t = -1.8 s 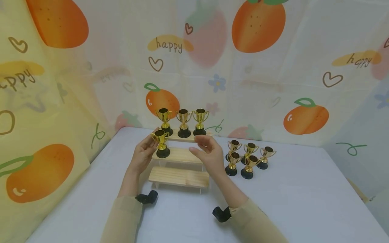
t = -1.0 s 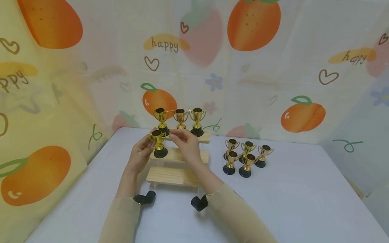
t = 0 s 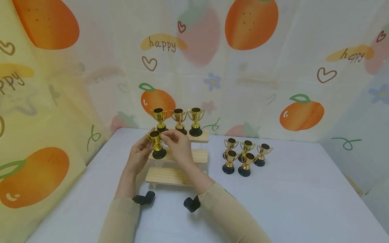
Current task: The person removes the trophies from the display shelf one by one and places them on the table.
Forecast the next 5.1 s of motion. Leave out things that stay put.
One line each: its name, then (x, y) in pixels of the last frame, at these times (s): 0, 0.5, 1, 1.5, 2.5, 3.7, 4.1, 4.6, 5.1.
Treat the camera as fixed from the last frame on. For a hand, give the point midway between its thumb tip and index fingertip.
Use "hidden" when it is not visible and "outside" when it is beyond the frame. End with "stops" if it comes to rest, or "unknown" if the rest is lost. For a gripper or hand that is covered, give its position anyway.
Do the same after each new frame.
small yellow-gold trophy: (157, 144) (159, 145) (167, 145) (177, 149) (202, 148) (243, 145) (251, 145) (266, 147) (271, 153)
right hand: (158, 134) (160, 135) (169, 135) (180, 139) (206, 139) (248, 137) (258, 137) (272, 140) (276, 145)

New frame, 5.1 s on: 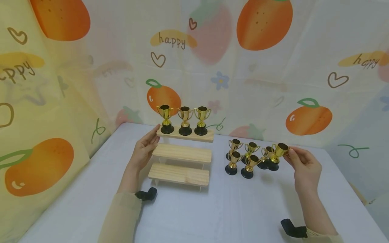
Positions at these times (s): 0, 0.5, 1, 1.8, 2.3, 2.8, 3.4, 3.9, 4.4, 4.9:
small yellow-gold trophy: (277, 156) (273, 161) (271, 165) (268, 169) stops
right hand: (283, 148) (279, 153) (277, 157) (273, 160) (272, 161) (272, 161) (274, 160) (283, 154) (284, 145) (272, 137)

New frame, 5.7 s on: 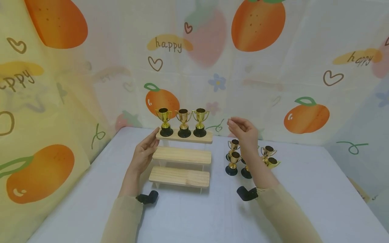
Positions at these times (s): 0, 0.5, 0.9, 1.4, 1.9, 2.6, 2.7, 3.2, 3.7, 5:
small yellow-gold trophy: (200, 122) (200, 122) (200, 122) (200, 122) (200, 123) (200, 122) (201, 122) (207, 124) (212, 129) (237, 158)
right hand: (227, 120) (213, 114) (207, 112) (205, 110) (204, 111) (204, 112) (205, 112) (212, 113) (218, 119) (243, 150)

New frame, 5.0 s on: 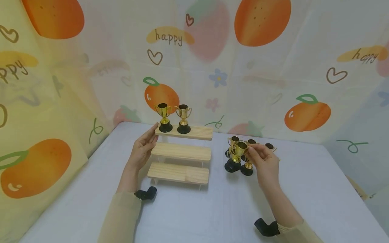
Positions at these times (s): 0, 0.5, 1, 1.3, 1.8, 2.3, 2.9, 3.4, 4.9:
small yellow-gold trophy: (236, 156) (236, 168) (233, 173) (232, 174) (232, 176) (232, 177) (233, 177) (233, 178) (232, 182)
right hand: (244, 147) (240, 160) (238, 164) (237, 165) (237, 168) (237, 168) (238, 168) (238, 166) (220, 135)

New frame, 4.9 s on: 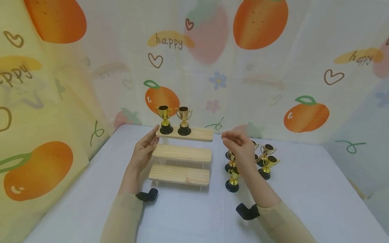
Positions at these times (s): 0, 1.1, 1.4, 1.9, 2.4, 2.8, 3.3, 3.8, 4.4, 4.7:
small rose-gold trophy: (184, 121) (184, 121) (184, 121) (184, 121) (184, 121) (186, 122) (190, 124) (200, 131) (216, 139) (223, 141)
right hand: (220, 136) (192, 111) (189, 110) (187, 110) (186, 110) (188, 110) (194, 113) (205, 121) (223, 128) (231, 130)

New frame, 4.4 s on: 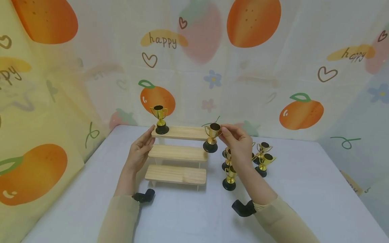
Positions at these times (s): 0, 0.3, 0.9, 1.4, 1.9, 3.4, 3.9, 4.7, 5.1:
small rose-gold trophy: (212, 138) (219, 140) (236, 146) (248, 152) (255, 156) (251, 176) stops
right hand: (218, 127) (226, 129) (243, 136) (255, 143) (263, 148) (257, 167) (255, 168) stops

